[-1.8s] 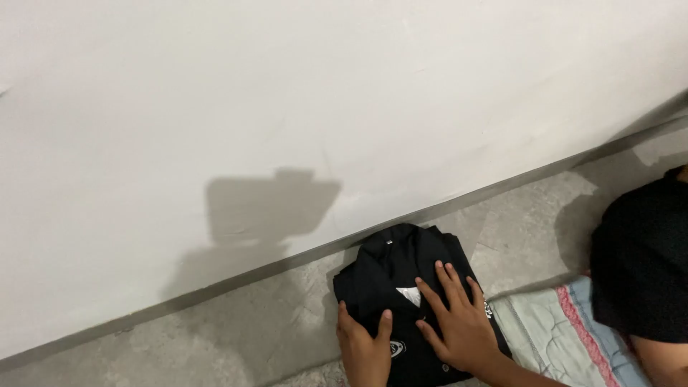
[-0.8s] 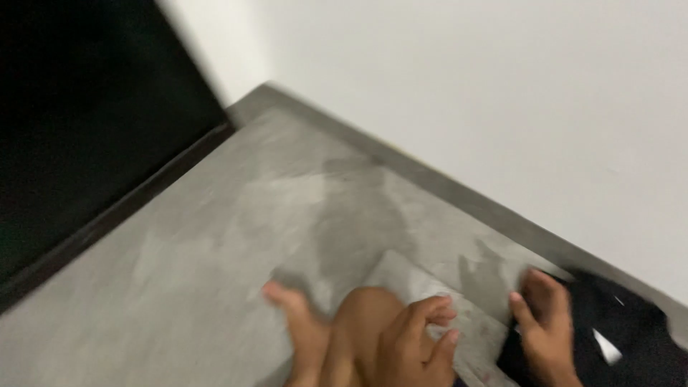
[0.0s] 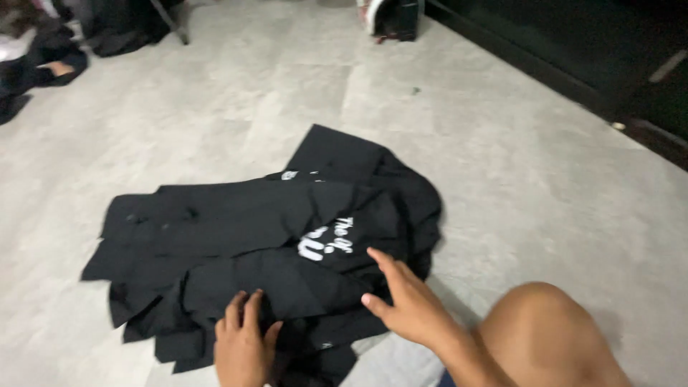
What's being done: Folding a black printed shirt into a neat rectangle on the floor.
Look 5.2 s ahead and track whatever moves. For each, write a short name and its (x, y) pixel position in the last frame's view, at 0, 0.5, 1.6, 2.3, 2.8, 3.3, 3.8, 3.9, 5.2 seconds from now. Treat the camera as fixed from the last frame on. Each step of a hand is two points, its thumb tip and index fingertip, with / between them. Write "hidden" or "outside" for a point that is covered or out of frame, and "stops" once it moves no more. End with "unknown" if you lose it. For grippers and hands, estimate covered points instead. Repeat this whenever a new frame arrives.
black long-sleeved shirt with white lettering: (285, 258) (295, 265) (284, 275) (297, 264) (303, 306) (302, 313) (309, 313) (309, 311) (298, 288)
pile of black shirts: (344, 172) (344, 172) (344, 172) (327, 157) (287, 180) (268, 170) stops
left hand: (276, 327)/(259, 292) (258, 333)/(245, 314) unknown
right hand: (371, 301)/(373, 252) (350, 300)/(352, 267) (368, 291)/(369, 272) (357, 283)/(374, 241) (377, 253)/(381, 229) (383, 274)/(375, 254) (410, 287)/(392, 265) (410, 286)/(392, 264) (410, 279)/(395, 247)

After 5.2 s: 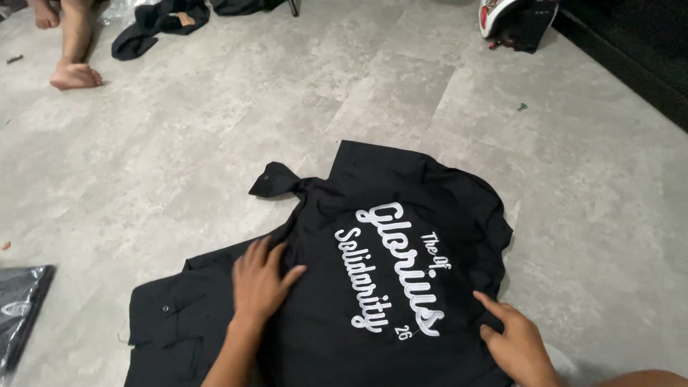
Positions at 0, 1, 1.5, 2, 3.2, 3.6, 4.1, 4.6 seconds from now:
black long-sleeved shirt with white lettering: (355, 296) (347, 298) (352, 300) (338, 298) (363, 310) (371, 314) (376, 316) (372, 324)
left hand: (298, 264)/(277, 236) (306, 285)/(279, 252) (354, 320)/(335, 275) (312, 322)/(288, 283) outside outside outside outside
right hand: (489, 333)/(478, 292) (420, 325)/(428, 275) (393, 335)/(407, 286) (437, 353)/(451, 306) (501, 333)/(510, 330) (496, 337)/(510, 328) (516, 339)/(518, 346) (509, 358)/(509, 365)

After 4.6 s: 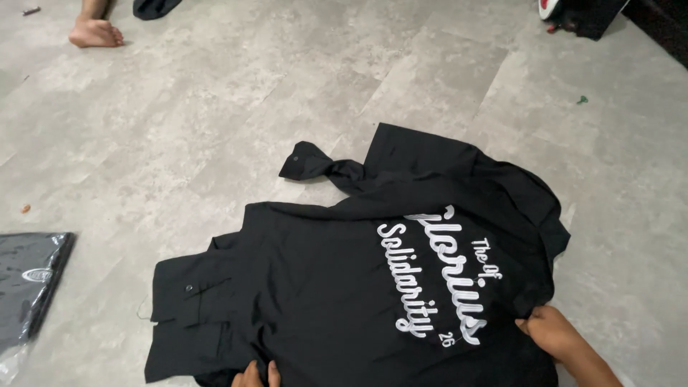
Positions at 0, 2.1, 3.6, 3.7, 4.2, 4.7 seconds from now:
black long-sleeved shirt with white lettering: (387, 290) (548, 294) outside outside outside outside
left hand: (271, 367)/(262, 368) (458, 274)/(450, 264) outside outside outside outside
right hand: (525, 325)/(523, 331) outside outside outside outside unknown

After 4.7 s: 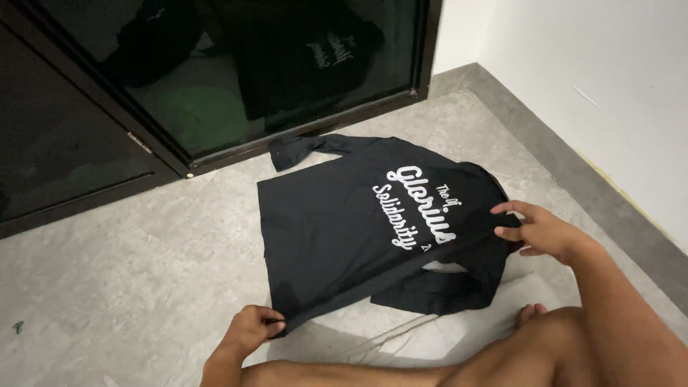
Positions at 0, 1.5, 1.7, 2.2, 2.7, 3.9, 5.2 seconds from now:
black long-sleeved shirt with white lettering: (368, 226) (350, 247) (345, 247) (340, 244) (341, 243) (353, 253) (355, 253)
left hand: (277, 331)/(280, 323) (240, 333)/(246, 333) (231, 319)/(236, 319) (245, 337)/(235, 322) (235, 331)/(229, 313) (244, 327)/(236, 313) (287, 300)/(269, 273)
right hand: (499, 233)/(493, 215) (490, 248)/(482, 255) (463, 211)/(450, 194) (452, 251)/(455, 214) (474, 249)/(455, 224) (475, 250)/(468, 242) (480, 249)/(472, 231)

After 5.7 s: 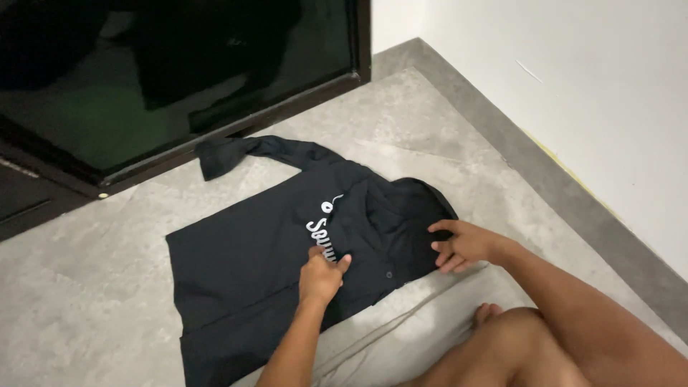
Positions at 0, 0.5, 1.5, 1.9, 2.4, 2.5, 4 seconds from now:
black long-sleeved shirt with white lettering: (301, 258) (310, 252) (306, 259) (311, 259) (313, 256) (312, 256) (317, 274)
left hand: (345, 260)/(321, 254) (291, 310)/(290, 285) (211, 348)/(191, 323) (204, 360)/(179, 329) (217, 361)/(189, 330) (215, 355)/(183, 335) (196, 304)/(161, 306)
right hand: (434, 246)/(434, 230) (437, 246)/(431, 234) (425, 255)/(428, 254) (438, 259)/(437, 252) (432, 268)/(431, 258) (434, 272)/(432, 261) (404, 203)/(407, 199)

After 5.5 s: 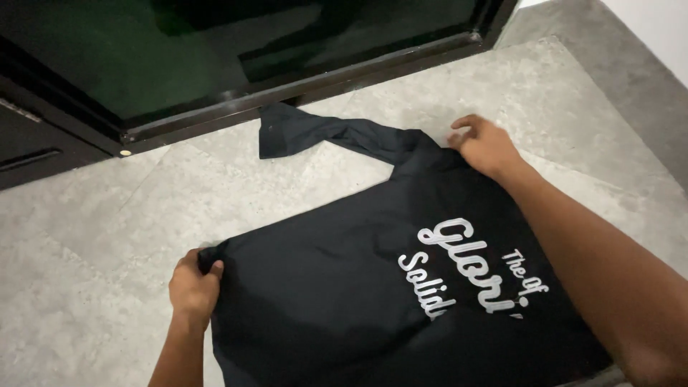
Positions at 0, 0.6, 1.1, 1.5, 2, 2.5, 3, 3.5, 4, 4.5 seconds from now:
black long-sleeved shirt with white lettering: (392, 290) (387, 287) (401, 301) (407, 305) (408, 320) (412, 317) (427, 322) (421, 318) (422, 315) (416, 315)
left hand: (217, 267)/(208, 255) (211, 267)/(211, 258) (216, 348)/(225, 332) (222, 335)/(229, 326) (316, 294)/(301, 267) (409, 205)/(383, 204) (347, 319)/(345, 306) (317, 255)/(295, 236) (286, 266)/(293, 260) (270, 321)/(275, 304)
right hand: (450, 144)/(457, 136) (453, 172)/(454, 139) (510, 246)/(507, 207) (531, 261)/(540, 248) (544, 240)/(540, 217) (535, 232)/(543, 211) (542, 229)/(550, 206) (553, 293)/(534, 257) (549, 247)/(543, 230) (506, 241)/(495, 217)

